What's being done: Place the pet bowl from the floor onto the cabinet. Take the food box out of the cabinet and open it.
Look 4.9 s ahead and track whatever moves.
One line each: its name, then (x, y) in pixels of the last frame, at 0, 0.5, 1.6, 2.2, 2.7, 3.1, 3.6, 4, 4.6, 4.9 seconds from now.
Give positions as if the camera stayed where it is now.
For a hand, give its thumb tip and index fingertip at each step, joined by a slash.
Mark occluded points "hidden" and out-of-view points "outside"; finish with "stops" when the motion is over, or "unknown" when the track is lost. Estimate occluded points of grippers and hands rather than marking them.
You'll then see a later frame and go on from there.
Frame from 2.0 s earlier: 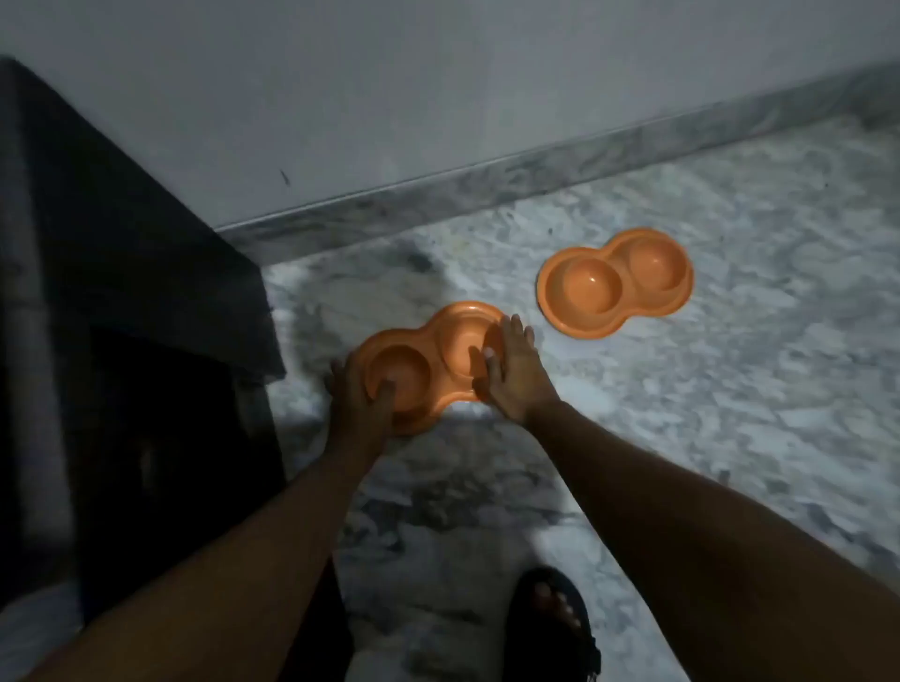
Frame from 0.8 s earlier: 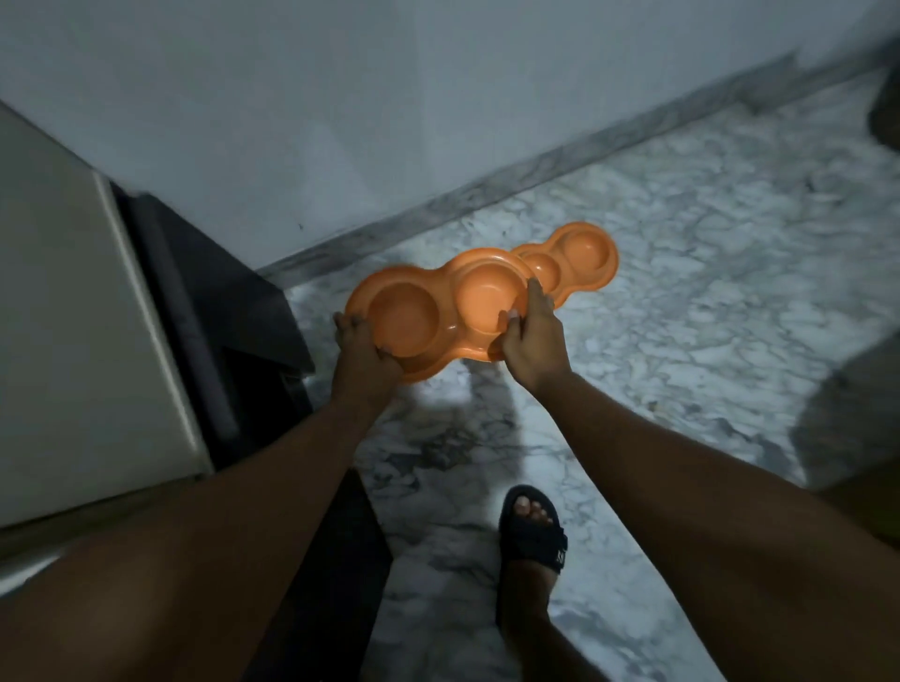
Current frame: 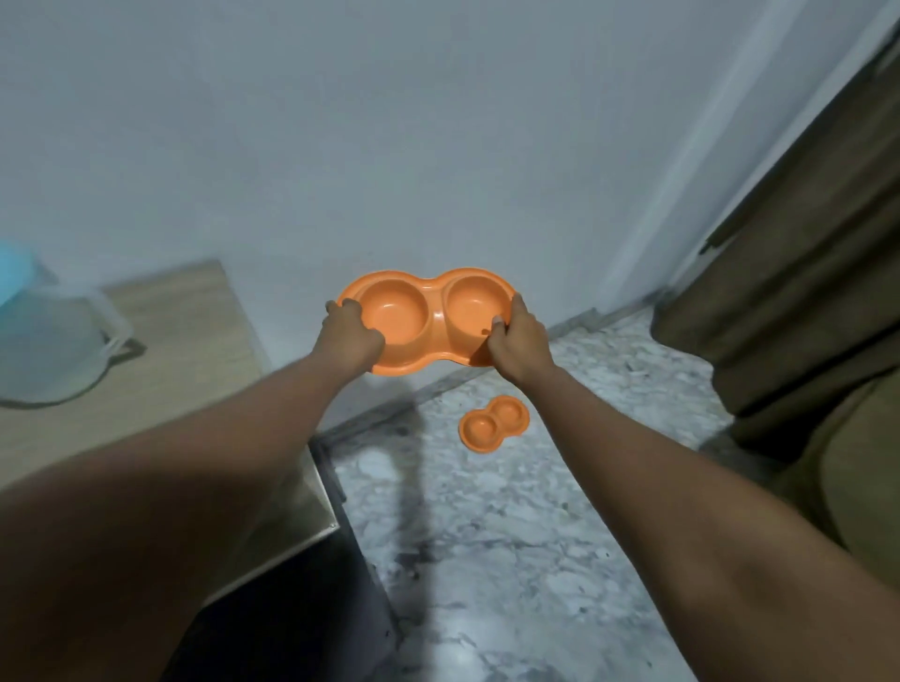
orange double pet bowl: (430, 319) (246, 360) outside outside outside stops
left hand: (362, 336)/(352, 324) (121, 406)/(131, 380) outside outside outside outside outside outside outside unknown
right hand: (500, 320)/(516, 302) (332, 344)/(363, 310) outside outside outside outside outside outside outside unknown

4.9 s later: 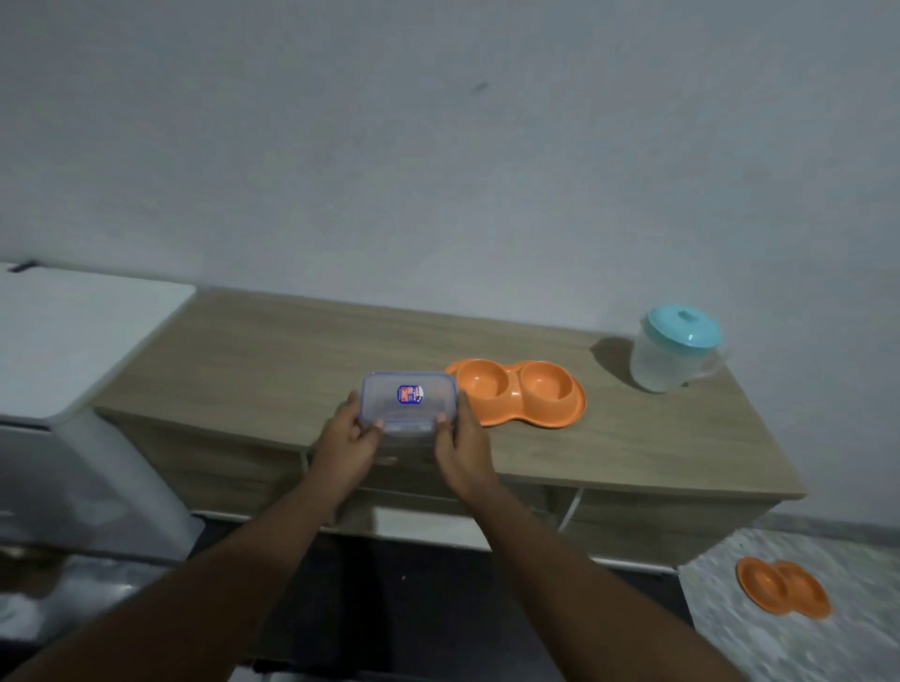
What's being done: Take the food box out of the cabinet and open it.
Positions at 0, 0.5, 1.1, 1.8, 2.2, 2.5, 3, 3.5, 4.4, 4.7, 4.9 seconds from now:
clear plastic food box: (409, 415) (371, 365) stops
clear food box lid with label: (409, 397) (384, 361) (382, 369) (380, 366) (378, 366) (378, 366) (377, 370) (376, 368) (382, 347) (390, 316) (387, 328)
left hand: (378, 427)/(375, 402) (347, 367)/(344, 350) (343, 352)/(339, 359) (357, 361)/(356, 351) (344, 356)/(330, 368) (361, 354)/(359, 366) (361, 363)/(357, 373) (345, 346)/(327, 338) (326, 321)/(327, 316) (335, 299)/(336, 290) (340, 312)/(338, 306)
right hand: (440, 409)/(454, 388) (393, 357)/(406, 346) (401, 354)/(411, 370) (386, 361)/(385, 338) (383, 330)/(391, 326) (371, 333)/(402, 347) (374, 342)/(382, 354) (378, 339)/(386, 314) (425, 328)/(419, 322) (421, 300)/(423, 299) (413, 314)/(409, 322)

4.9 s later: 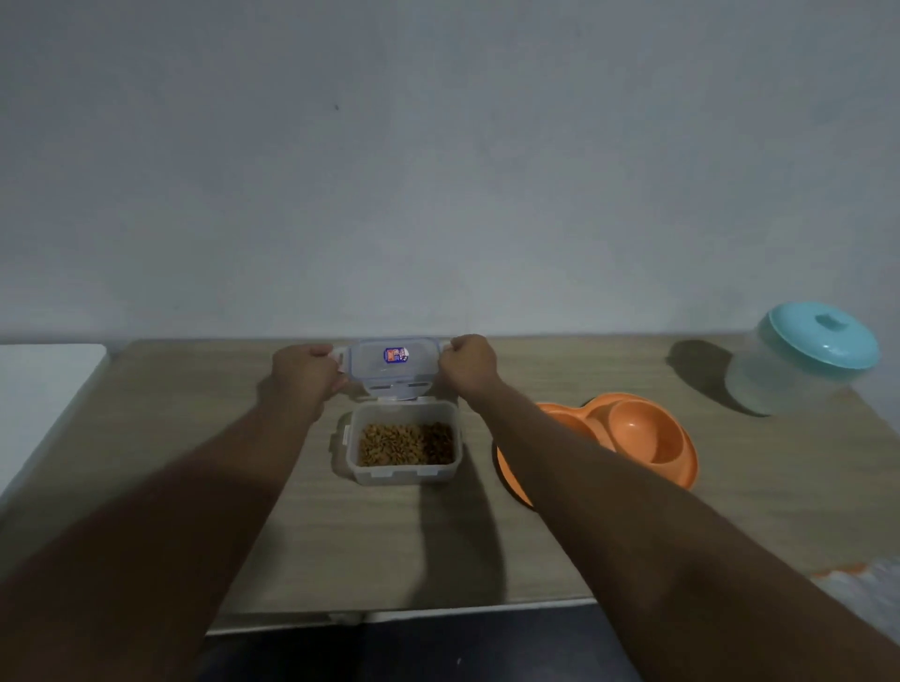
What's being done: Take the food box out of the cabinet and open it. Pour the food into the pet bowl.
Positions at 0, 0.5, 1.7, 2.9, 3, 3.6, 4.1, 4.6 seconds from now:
clear plastic food box: (404, 442) (404, 442) (473, 398) (608, 437) (607, 438) (614, 436) stops
left hand: (337, 364)/(332, 353) (350, 382)/(349, 375) (414, 414)/(411, 376) (566, 502)/(537, 451) (568, 501)/(537, 454) (559, 491)/(535, 451) (560, 491)/(534, 450) (564, 492)/(539, 445)
right hand: (449, 358)/(447, 373) (440, 367)/(440, 379) (541, 368)/(555, 344) (634, 431)/(627, 387) (628, 433)/(620, 391) (628, 440)/(616, 396) (626, 440)/(612, 398) (638, 431)/(628, 388)

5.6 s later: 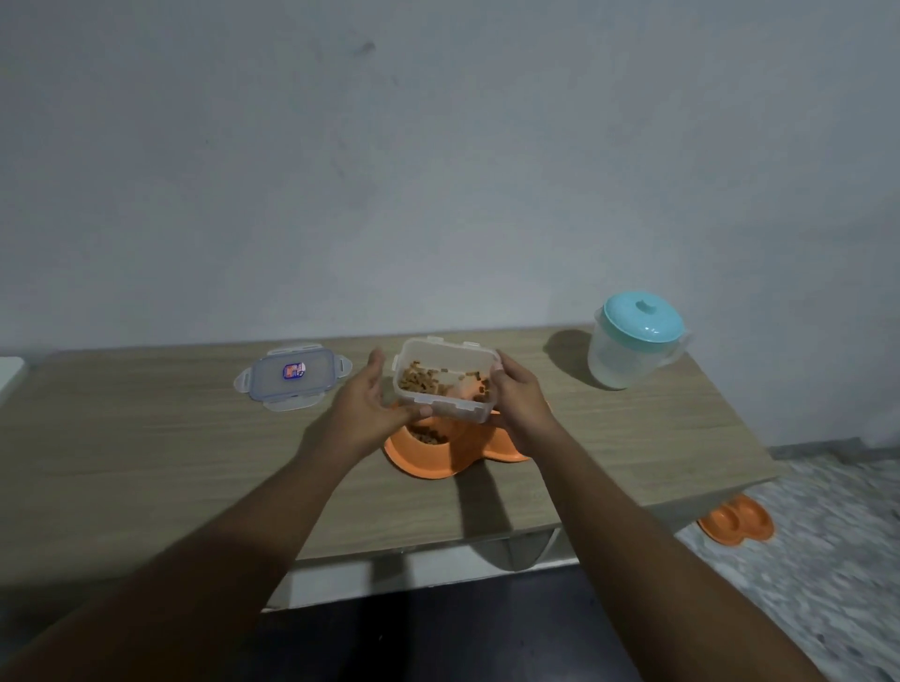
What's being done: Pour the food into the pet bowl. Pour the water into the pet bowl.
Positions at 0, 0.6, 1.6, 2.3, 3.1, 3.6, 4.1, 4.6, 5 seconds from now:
clear plastic food box: (446, 378) (303, 406) (295, 431) (252, 440) stops
clear pitcher with blue lid: (633, 340) (633, 340) (633, 340) (633, 340) (633, 340) (635, 336) (615, 339) (575, 349) (560, 361)
left hand: (432, 412)/(376, 353) (270, 452)/(241, 393) (248, 444)/(220, 400) (484, 398)/(451, 342) (652, 369)/(595, 325) (650, 360)/(620, 321) (631, 362)/(609, 325) (522, 425)/(488, 374) (512, 429)/(486, 403)
right hand: (494, 363)/(473, 351) (325, 398)/(317, 371) (286, 410)/(308, 379) (530, 369)/(548, 343) (703, 347)/(706, 326) (694, 344)/(689, 321) (683, 349)/(663, 316) (652, 338)/(623, 315) (624, 332)/(596, 320)

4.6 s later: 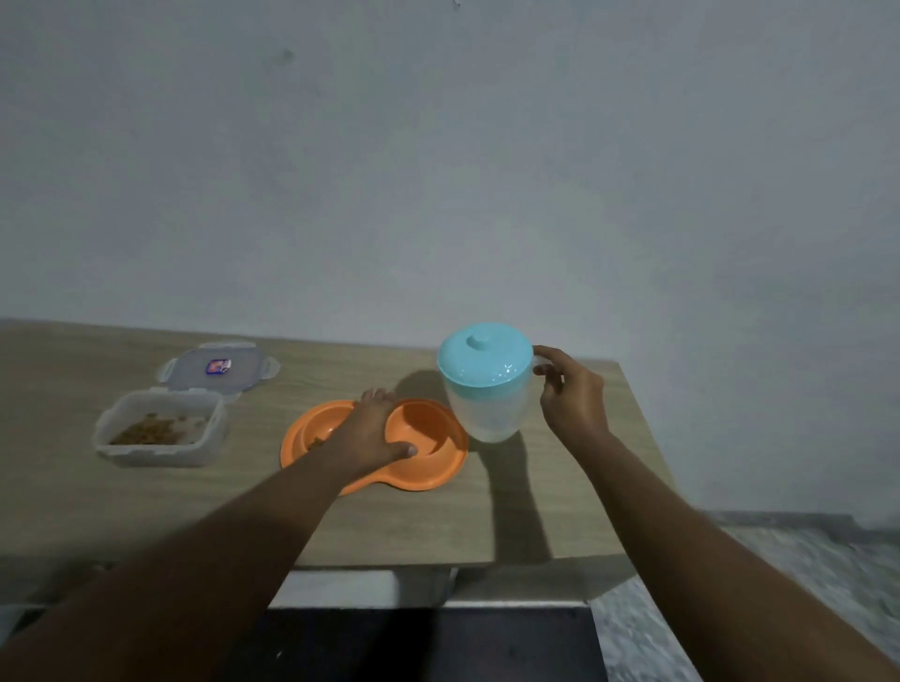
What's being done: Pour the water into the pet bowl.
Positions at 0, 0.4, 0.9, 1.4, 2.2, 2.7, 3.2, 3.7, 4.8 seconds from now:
clear pitcher with blue lid: (487, 380) (473, 391) (465, 392) (462, 389) (460, 391) (460, 396) (466, 396) (470, 398) (555, 375)
left hand: (417, 452)/(399, 395) (411, 455)/(396, 424) (409, 456)/(395, 420) (409, 456)/(397, 417) (409, 455)/(398, 413) (410, 456)/(401, 413) (410, 455)/(399, 416) (417, 461)/(409, 412) (565, 399)/(533, 328)
right hand: (562, 379)/(535, 350) (536, 369)/(510, 353) (513, 362)/(484, 349) (508, 360)/(472, 344) (505, 361)/(471, 346) (503, 362)/(470, 349) (509, 370)/(479, 353) (522, 375)/(501, 357) (596, 373)/(601, 358)

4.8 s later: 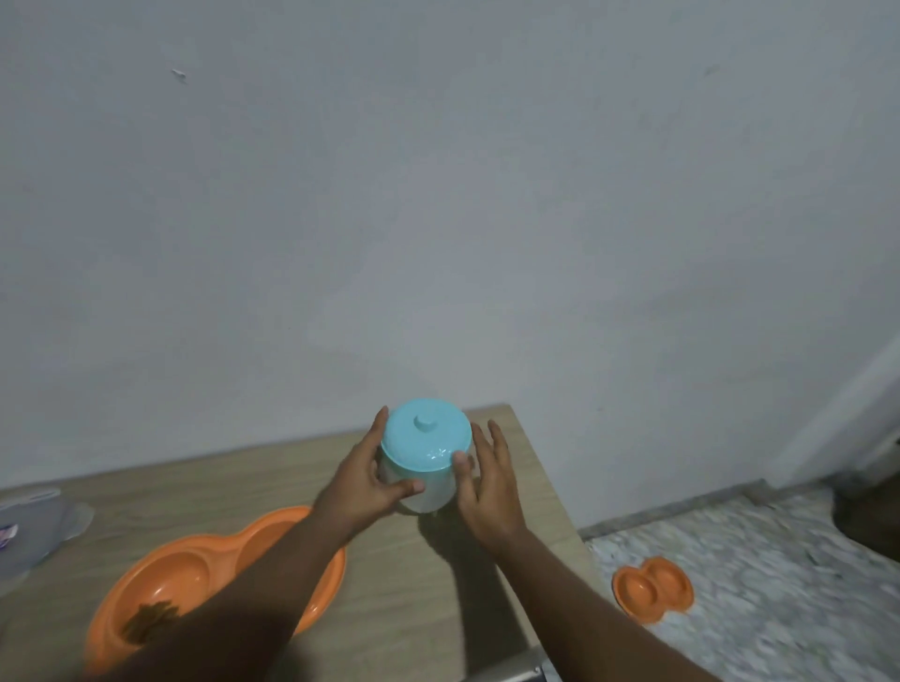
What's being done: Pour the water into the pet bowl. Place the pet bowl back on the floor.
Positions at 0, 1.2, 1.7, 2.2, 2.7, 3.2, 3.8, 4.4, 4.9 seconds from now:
orange double pet bowl: (219, 588) (219, 588) (219, 588) (224, 590) (233, 587) (383, 599) (663, 589) (685, 556) (609, 548)
left hand: (431, 488)/(389, 407) (374, 504)/(330, 419) (160, 629)/(116, 562) (141, 670)/(138, 603) (152, 658)/(149, 594) (331, 672)/(305, 597) (662, 649)/(597, 584) (689, 584)/(649, 553) (609, 579)/(581, 546)
right hand: (459, 451)/(471, 423) (391, 472)/(448, 408) (262, 581)/(323, 520) (290, 569)/(315, 537) (302, 571)/(327, 541) (467, 599)/(480, 563) (771, 599)/(763, 569) (759, 560)/(754, 543) (659, 551)/(658, 536)

